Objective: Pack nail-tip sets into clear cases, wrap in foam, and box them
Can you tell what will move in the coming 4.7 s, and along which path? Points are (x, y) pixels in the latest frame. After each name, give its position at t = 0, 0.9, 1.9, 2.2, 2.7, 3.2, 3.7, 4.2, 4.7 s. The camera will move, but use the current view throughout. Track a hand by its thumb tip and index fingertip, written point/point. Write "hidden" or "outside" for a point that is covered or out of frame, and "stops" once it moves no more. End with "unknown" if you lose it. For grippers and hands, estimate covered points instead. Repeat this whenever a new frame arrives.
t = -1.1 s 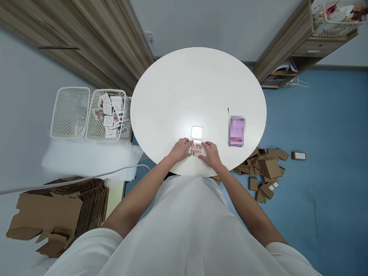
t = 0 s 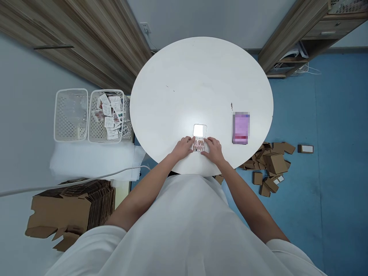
card of pink nail tips: (198, 144) (198, 145) (206, 157) (212, 158) (214, 158) (210, 154) (210, 152) (207, 152) (192, 154)
clear hinged plastic case: (199, 139) (199, 140) (207, 151) (212, 151) (214, 150) (210, 153) (209, 151) (208, 152) (191, 153)
left hand: (191, 151)/(196, 139) (190, 152)/(192, 147) (200, 159)/(199, 154) (206, 160)/(203, 155) (207, 158)/(204, 154) (202, 155)/(201, 151) (202, 155)/(202, 148) (203, 159)/(199, 149) (187, 158)/(184, 145)
right hand: (202, 153)/(203, 140) (206, 150)/(208, 141) (220, 149)/(216, 146) (222, 147)/(220, 140) (225, 148)/(224, 141) (220, 152)/(219, 142) (219, 156)/(219, 147) (215, 155)/(216, 149) (199, 158)/(197, 149)

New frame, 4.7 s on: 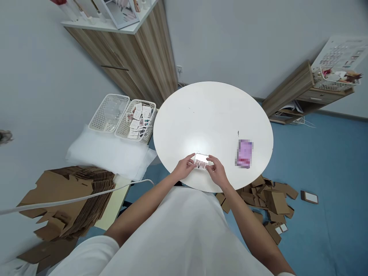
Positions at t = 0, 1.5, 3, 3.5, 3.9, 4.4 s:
card of pink nail tips: (201, 162) (163, 129) stops
clear hinged plastic case: (201, 161) (163, 128) stops
left hand: (196, 165)/(195, 154) (158, 134)/(160, 127) (155, 160)/(155, 153) (130, 188)/(126, 184) (88, 208)/(82, 205) (86, 205)/(84, 201)
right hand: (207, 167)/(206, 159) (166, 136)/(167, 128) (175, 171)/(174, 167) (156, 180)/(156, 176) (116, 186)/(112, 182) (92, 189)/(90, 187)

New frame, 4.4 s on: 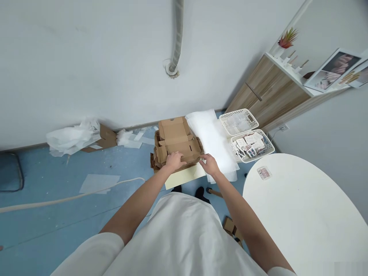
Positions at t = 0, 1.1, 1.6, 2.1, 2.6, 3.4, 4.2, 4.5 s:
white foam sheet: (213, 143) (213, 143) (213, 143) (212, 144) (213, 146) (233, 178) (275, 219) (281, 222)
left hand: (185, 163)/(184, 158) (201, 158)/(203, 155) (209, 168)/(206, 164) (214, 160)/(207, 158) (213, 164)/(213, 160) (226, 191)/(227, 185) (272, 214)/(273, 202) (274, 213)/(273, 200)
right hand: (201, 161)/(199, 157) (209, 159)/(209, 154) (214, 164)/(212, 165) (218, 161)/(215, 160) (230, 165)/(229, 162) (261, 213)/(257, 202) (286, 262)/(291, 253) (280, 257)/(291, 252)

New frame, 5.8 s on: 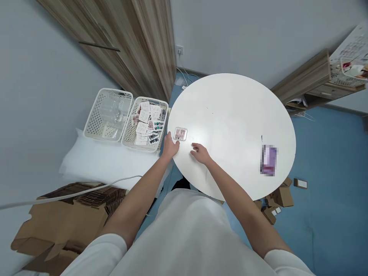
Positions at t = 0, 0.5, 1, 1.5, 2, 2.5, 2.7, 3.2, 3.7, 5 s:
card of pink nail tips: (181, 134) (183, 136) (217, 153) (236, 170) (237, 175) (237, 175) (237, 175) (237, 175) hidden hidden
clear hinged plastic case: (181, 134) (183, 136) (217, 153) (236, 170) (237, 175) (237, 175) (237, 175) (237, 175) hidden hidden
white foam sheet: (221, 157) (221, 157) (221, 157) (221, 157) (221, 157) (224, 150) (224, 150) (226, 152) (225, 153) (226, 161)
left hand: (179, 141)/(171, 131) (177, 139)/(178, 134) (207, 156)/(209, 149) (225, 170)/(230, 167) (222, 181)/(220, 173) (213, 181)/(213, 180) (214, 180)/(212, 181) (217, 176)/(216, 175) (223, 185)/(226, 178) (225, 187)/(226, 181)
right hand: (193, 151)/(193, 143) (189, 143)/(187, 134) (223, 162)/(220, 151) (239, 176)/(232, 164) (235, 186)/(232, 176) (235, 186)/(233, 184) (237, 187)/(234, 187) (238, 187)/(236, 187) (237, 176)/(236, 176) (233, 186)/(232, 181)

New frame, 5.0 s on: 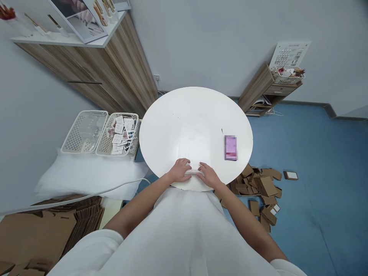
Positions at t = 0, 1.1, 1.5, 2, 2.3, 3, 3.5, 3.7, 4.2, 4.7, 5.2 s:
white foam sheet: (194, 156) (193, 152) (194, 151) (193, 164) (194, 160) (194, 160) (193, 160) (193, 165) (192, 158) stops
left hand: (190, 176)/(192, 171) (183, 162)/(183, 156) (189, 172)/(192, 162) (187, 181)/(190, 171) (190, 171)/(190, 166) (183, 162)/(179, 156) (189, 174)/(193, 165) (188, 175)/(191, 165) (181, 157)/(181, 155) (184, 161)/(187, 154) (191, 169)/(194, 159)
right hand: (197, 174)/(198, 171) (207, 161)/(208, 155) (199, 172)/(197, 165) (199, 182)/(198, 173) (200, 172)/(199, 170) (210, 164)/(211, 159) (199, 174)/(196, 166) (198, 175)/(196, 168) (202, 158)/(202, 158) (211, 160)/(217, 155) (204, 161)/(214, 157)

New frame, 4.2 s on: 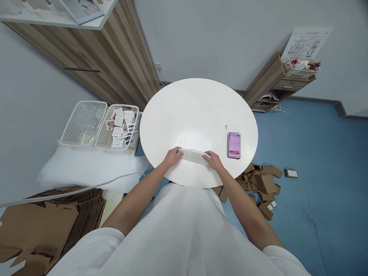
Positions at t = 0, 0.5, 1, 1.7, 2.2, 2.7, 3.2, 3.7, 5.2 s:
left hand: (183, 154)/(183, 151) (186, 158)/(189, 151) (193, 166)/(196, 155) (195, 172)/(201, 162) (197, 176)/(201, 170) (193, 174)/(199, 167) (182, 164)/(172, 159) (185, 158)/(182, 157) (195, 170)/(195, 156)
right hand: (204, 155)/(204, 155) (214, 157)/(220, 153) (206, 158)/(217, 155) (205, 159)/(205, 159) (204, 161)/(203, 157) (200, 165)/(199, 157) (198, 164)/(195, 154) (198, 163)/(195, 154) (200, 166)/(194, 154)

